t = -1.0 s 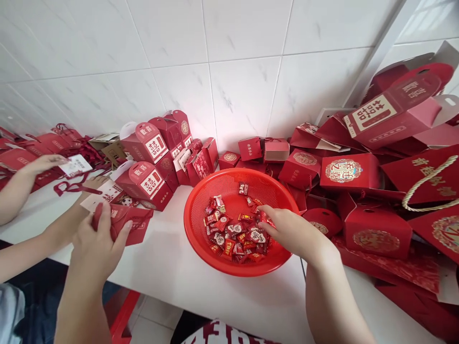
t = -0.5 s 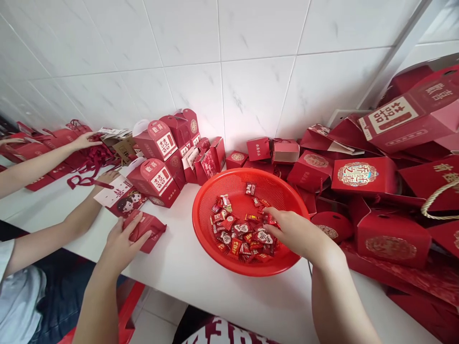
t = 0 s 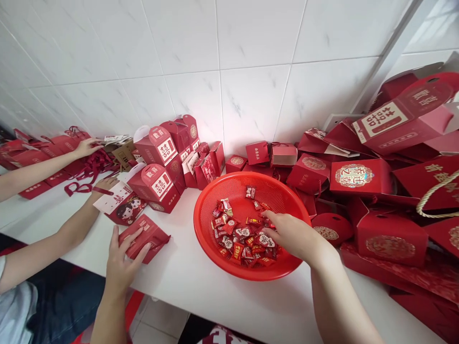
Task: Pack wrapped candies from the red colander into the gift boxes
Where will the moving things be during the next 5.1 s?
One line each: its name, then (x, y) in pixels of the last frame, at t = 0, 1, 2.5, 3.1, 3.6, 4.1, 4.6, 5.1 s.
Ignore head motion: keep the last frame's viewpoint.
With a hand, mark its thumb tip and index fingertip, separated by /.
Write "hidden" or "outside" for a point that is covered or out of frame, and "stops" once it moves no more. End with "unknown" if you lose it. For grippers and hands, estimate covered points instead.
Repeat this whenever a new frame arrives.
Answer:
red double-happiness gift box: hidden (145, 158) (242, 191) (224, 216) (227, 211) (229, 211) (216, 215) (124, 158)
right hand: (266, 226)/(263, 215) (265, 227)/(261, 217) (235, 233)/(260, 177) (252, 209)/(239, 209) (256, 223)/(249, 192) (244, 227)/(234, 204) (243, 233)/(236, 218) (253, 219)/(242, 204)

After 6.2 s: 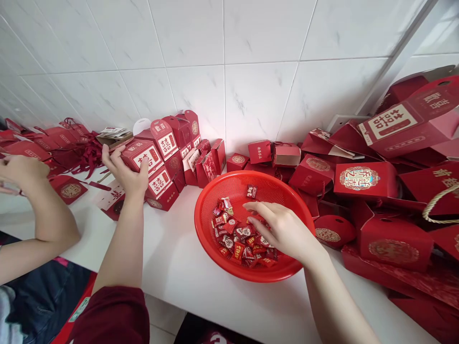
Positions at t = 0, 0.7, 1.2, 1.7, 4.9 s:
red gift box with beaded handle and white interior: (435, 186) (435, 186) (435, 186) (435, 186) (350, 180)
left hand: (155, 163)/(125, 149) (147, 160)/(130, 151) (146, 157)/(125, 148) (148, 159)/(103, 142) (248, 195)/(250, 177)
right hand: (253, 218)/(246, 210) (254, 217)/(247, 209) (256, 216)/(250, 208) (288, 208)/(281, 199) (360, 204)/(357, 215)

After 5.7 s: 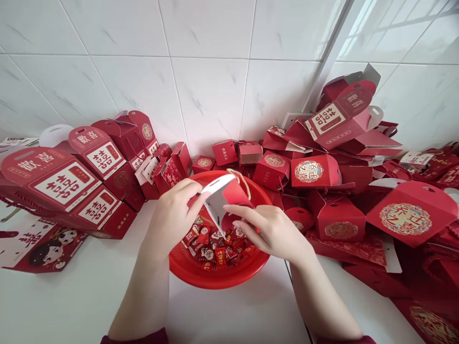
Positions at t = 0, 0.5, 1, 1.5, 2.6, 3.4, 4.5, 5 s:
red gift box with beaded handle and white interior: (226, 201) (218, 202) (217, 200) (223, 196) (223, 192) (238, 191) (237, 219) (217, 202)
left hand: (207, 193)/(200, 203) (200, 188)/(198, 195) (204, 193)/(201, 196) (222, 202)/(210, 218) (206, 198)/(194, 215) (223, 209)/(212, 220) (215, 231)/(209, 246) (205, 215)/(210, 212)
right hand: (239, 224)/(228, 212) (234, 222)/(246, 234) (243, 206)/(253, 218) (248, 198)/(258, 214) (242, 202)/(252, 213) (256, 195)/(261, 207) (248, 204)/(245, 195) (253, 197)/(249, 187)

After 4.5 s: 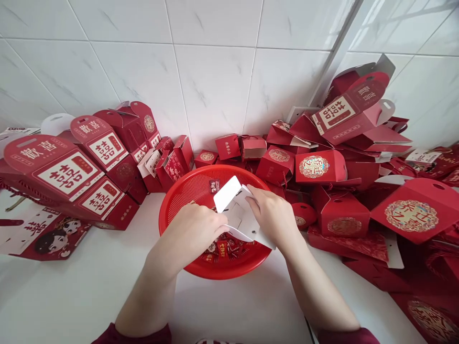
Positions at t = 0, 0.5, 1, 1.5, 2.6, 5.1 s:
red gift box with beaded handle and white interior: (240, 212) (220, 195) (215, 194) (211, 195) (215, 243) hidden
left hand: (218, 223)/(212, 238) (208, 208)/(213, 205) (207, 196)/(208, 188) (205, 193)/(203, 197) (204, 222)/(222, 225) unknown
right hand: (251, 197)/(247, 189) (256, 190)/(253, 181) (249, 222)/(239, 223) (252, 216)/(245, 207) (223, 236)/(209, 233) unknown

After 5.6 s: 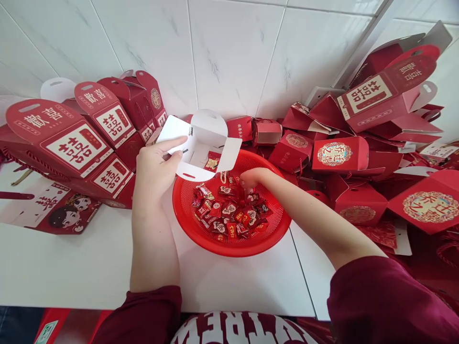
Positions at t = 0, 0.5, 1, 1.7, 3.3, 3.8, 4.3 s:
red gift box with beaded handle and white interior: (203, 150) (222, 186) (242, 223) (239, 220) (233, 217) (224, 196) (212, 158)
red and gold wrapped candy: (212, 162) (226, 192) (241, 226) (237, 227) hidden (223, 204) (214, 171)
red and white wrapped candy: hidden (257, 211) (259, 213) (232, 211) hidden (218, 193) (204, 164)
right hand: (242, 194)/(243, 191) (258, 215)/(253, 214) (270, 212)/(255, 211) (244, 216)/(234, 218) unknown

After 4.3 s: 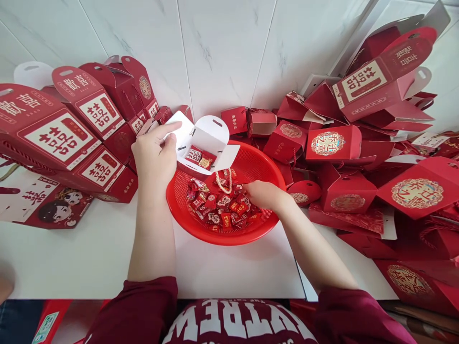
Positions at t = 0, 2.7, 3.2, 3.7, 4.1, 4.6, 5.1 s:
red gift box with beaded handle and white interior: (202, 148) (214, 167) stops
dark red wrapped candy with cartoon face: hidden (264, 170) (265, 168) (263, 162) (242, 163) (245, 162) (261, 150)
right hand: (253, 195)/(246, 196) (267, 175)/(258, 162) (268, 174)/(259, 161) (269, 170)/(259, 163) (258, 178)/(243, 181) (249, 163)/(249, 170) (266, 152)/(264, 158)

